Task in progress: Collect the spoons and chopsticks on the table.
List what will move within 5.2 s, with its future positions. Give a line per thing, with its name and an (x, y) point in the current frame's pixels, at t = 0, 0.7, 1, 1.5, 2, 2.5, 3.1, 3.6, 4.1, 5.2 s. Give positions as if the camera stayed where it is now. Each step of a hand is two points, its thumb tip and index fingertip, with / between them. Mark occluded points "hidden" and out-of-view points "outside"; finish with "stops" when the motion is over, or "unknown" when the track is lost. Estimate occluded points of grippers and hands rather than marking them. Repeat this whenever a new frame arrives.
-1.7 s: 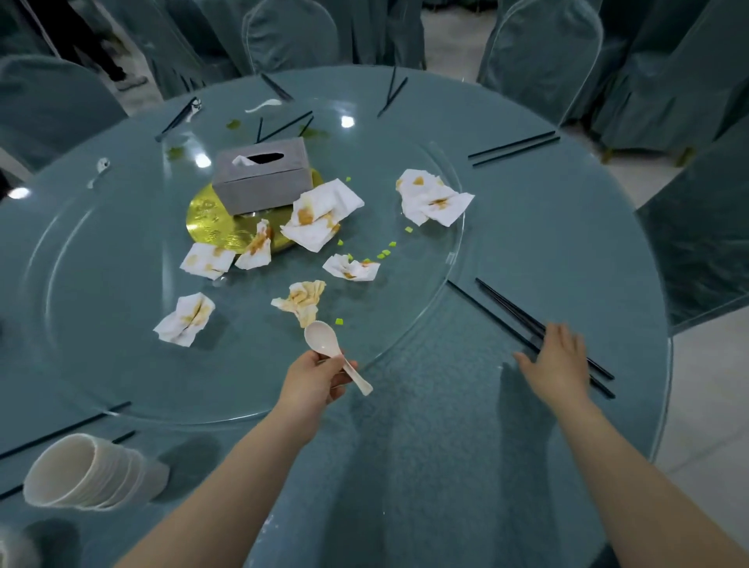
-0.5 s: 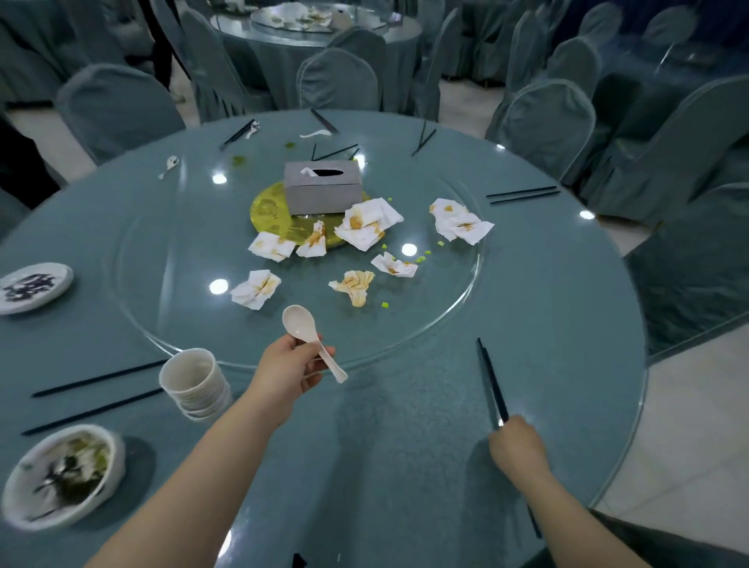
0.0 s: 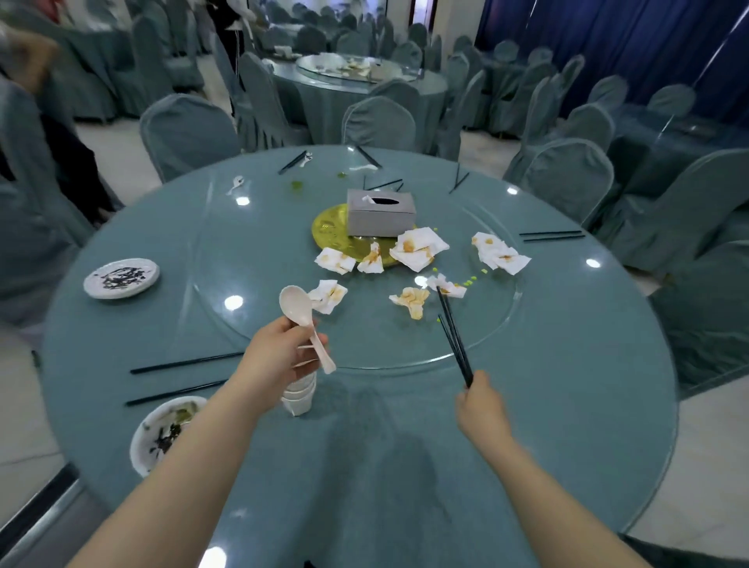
white soup spoons: (304, 321) (102, 364) (50, 408) (5, 462) outside outside (11, 484) (251, 491) (525, 480) outside
bunch of black chopsticks: (463, 363) (268, 302) (225, 333) (184, 365) (184, 374) (130, 321) (221, 347) (513, 468) outside outside
left hand: (309, 329)/(317, 324) (106, 371)/(117, 363) (55, 415)/(67, 403) (13, 465)/(25, 452) outside/(4, 487) outside (20, 487)/(40, 472) (257, 497)/(273, 490) (531, 489)/(548, 484) outside
right hand: (470, 395)/(470, 392) (281, 309)/(286, 313) (235, 349)/(240, 337) (207, 383)/(204, 357) (204, 376)/(208, 367) (143, 331)/(162, 323) (233, 357)/(260, 344) (552, 481)/(538, 481) outside outside

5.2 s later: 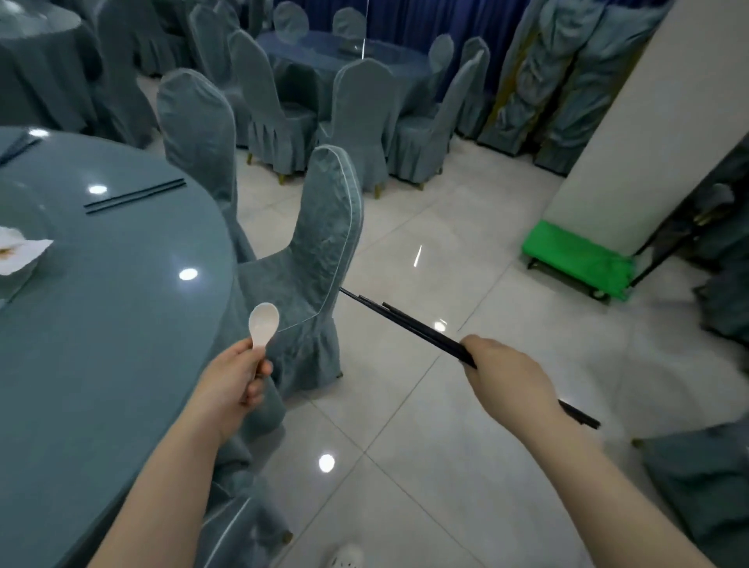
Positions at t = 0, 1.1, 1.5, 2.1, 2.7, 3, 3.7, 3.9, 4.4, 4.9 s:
white soup spoons: (261, 331) (421, 110) (391, 87) (301, 75) (214, 114) (195, 143) (216, 159) (219, 156) (225, 139) (257, 109)
bunch of black chopsticks: (462, 353) (515, 144) (463, 108) (339, 84) (225, 108) (174, 147) (144, 196) (153, 195) (168, 176) (204, 122)
left hand: (263, 352)/(276, 346) (425, 118)/(430, 116) (395, 94)/(398, 94) (307, 81)/(308, 81) (222, 118)/(218, 115) (206, 147)/(200, 142) (223, 160)/(215, 159) (227, 157)/(218, 154) (232, 141)/(225, 140) (264, 114)/(258, 111)
right hand: (466, 356)/(471, 362) (517, 145)/(521, 147) (467, 109)/(470, 112) (346, 87)/(347, 88) (234, 111)/(237, 109) (185, 148)/(189, 148) (156, 192)/(151, 194) (165, 190)/(157, 191) (175, 172)/(172, 171) (210, 122)/(206, 120)

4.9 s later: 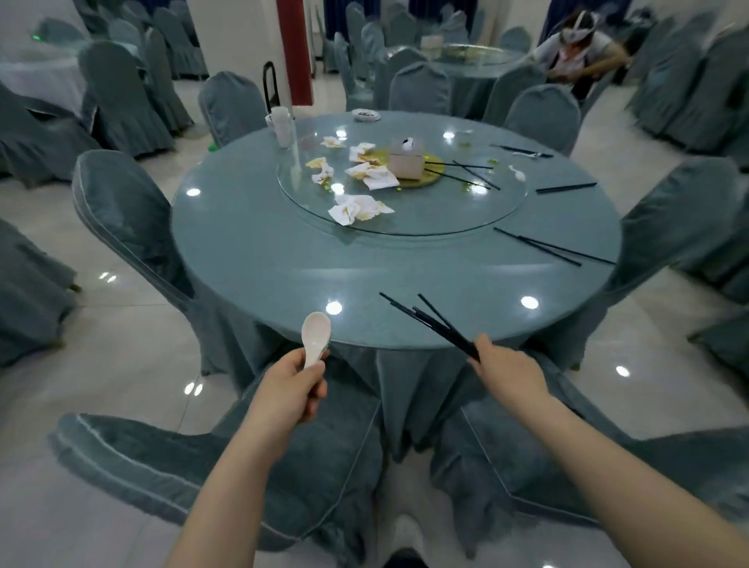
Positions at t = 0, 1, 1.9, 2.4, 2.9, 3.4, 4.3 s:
white soup spoons: (315, 341) outside outside (723, 248) (627, 251) (586, 268) (601, 300)
bunch of black chopsticks: (459, 341) outside outside outside (677, 229) (583, 238) (538, 259)
left hand: (319, 363)/(330, 355) outside outside (730, 260)/(735, 256) (636, 258)/(636, 256) (597, 275)/(594, 268) (611, 303)/(603, 296)
right hand: (467, 357)/(483, 357) outside outside outside (690, 236)/(695, 235) (592, 244)/(596, 243) (551, 257)/(545, 255)

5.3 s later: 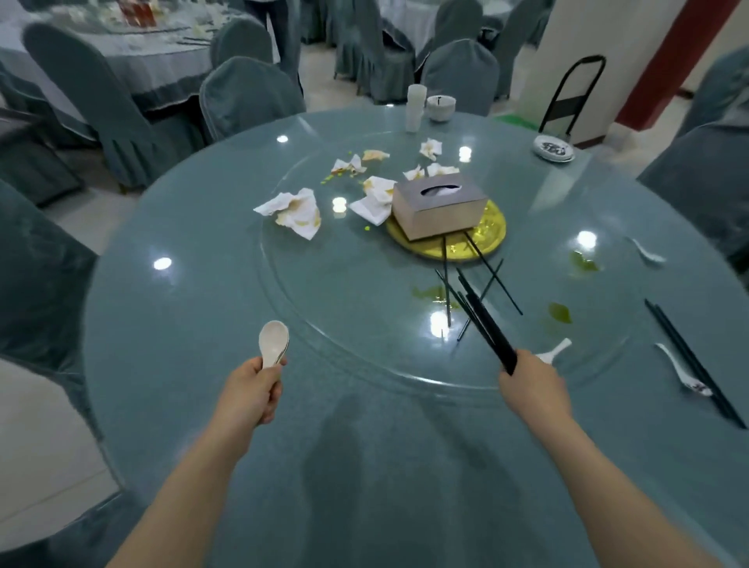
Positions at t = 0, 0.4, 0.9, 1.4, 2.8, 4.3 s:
white soup spoons: (273, 347) (327, 295) (359, 301) (366, 317) (363, 305) (364, 330)
bunch of black chopsticks: (499, 342) (504, 271) (493, 272) (476, 280) (515, 319) (471, 328)
left hand: (274, 369)/(286, 365) (334, 309)/(339, 314) (359, 314)/(356, 329) (363, 325)/(353, 336) (361, 313)/(351, 332) (359, 342)/(355, 351)
right hand: (511, 372)/(512, 373) (509, 286)/(512, 293) (486, 288)/(501, 296) (473, 295)/(479, 298) (510, 332)/(519, 342) (473, 347)/(479, 344)

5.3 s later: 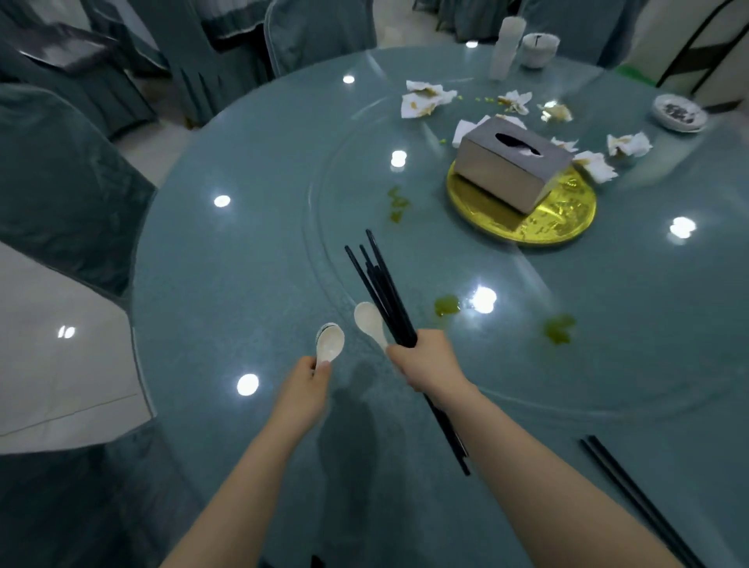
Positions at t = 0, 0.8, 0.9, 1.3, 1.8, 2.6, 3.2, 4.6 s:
white soup spoons: (329, 345) (278, 377) (274, 380) (277, 379) (418, 382) (488, 382) (413, 399) outside
bunch of black chopsticks: (406, 338) (336, 448) (345, 459) (444, 510) (681, 554) outside outside hidden
white soup spoon: (373, 326) (285, 403) (279, 405) (280, 413) hidden hidden hidden hidden
left hand: (324, 360)/(325, 375) (277, 398)/(275, 416) (269, 402)/(275, 414) (273, 408)/(278, 420) (412, 379)/(414, 416) (482, 404)/(481, 416) (406, 426)/(401, 435) outside
right hand: (395, 351)/(405, 358) (297, 439)/(317, 452) (307, 444)/(327, 462) (409, 502)/(423, 518) outside outside outside unknown

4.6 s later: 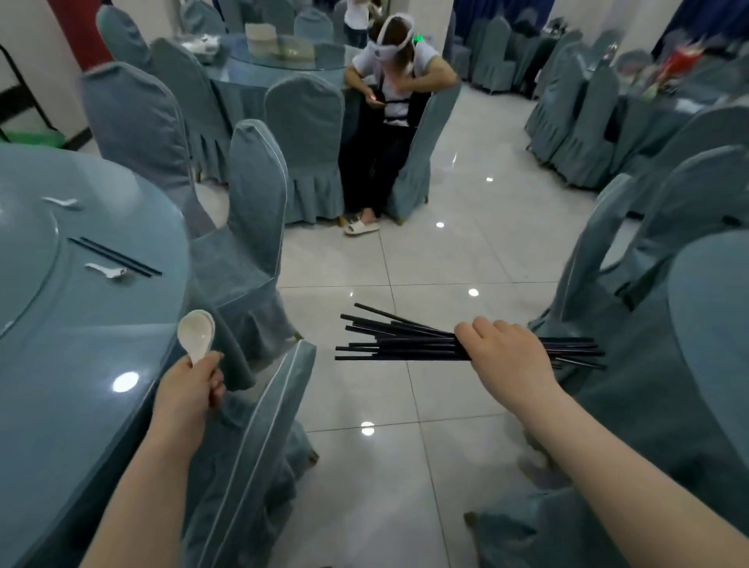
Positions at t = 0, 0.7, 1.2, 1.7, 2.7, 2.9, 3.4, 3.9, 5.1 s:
white soup spoons: (197, 338) (244, 245) (185, 261) (157, 277) (85, 285) (46, 294) (96, 299) (95, 312) (34, 292)
bunch of black chopsticks: (468, 347) (433, 225) (320, 196) (241, 183) (148, 194) (136, 198) (114, 207) (112, 231) (140, 242)
stained white soup spoon: (108, 272) (108, 272) (108, 272) (108, 272) (123, 279) (109, 297) (97, 297) (89, 311) (38, 290)
left hand: (214, 356)/(208, 362) (256, 256)/(260, 259) (203, 270)/(207, 270) (178, 283)/(185, 281) (111, 293)/(112, 289) (75, 301)/(75, 298) (113, 295)/(115, 302) (114, 313)/(127, 311) (55, 298)/(65, 297)
right hand: (497, 359)/(480, 345) (436, 225)/(433, 222) (322, 198)/(323, 196) (249, 188)/(250, 181) (152, 197)/(153, 193) (139, 201)/(139, 199) (119, 209)/(119, 208) (116, 232)/(110, 233) (146, 236)/(130, 237)

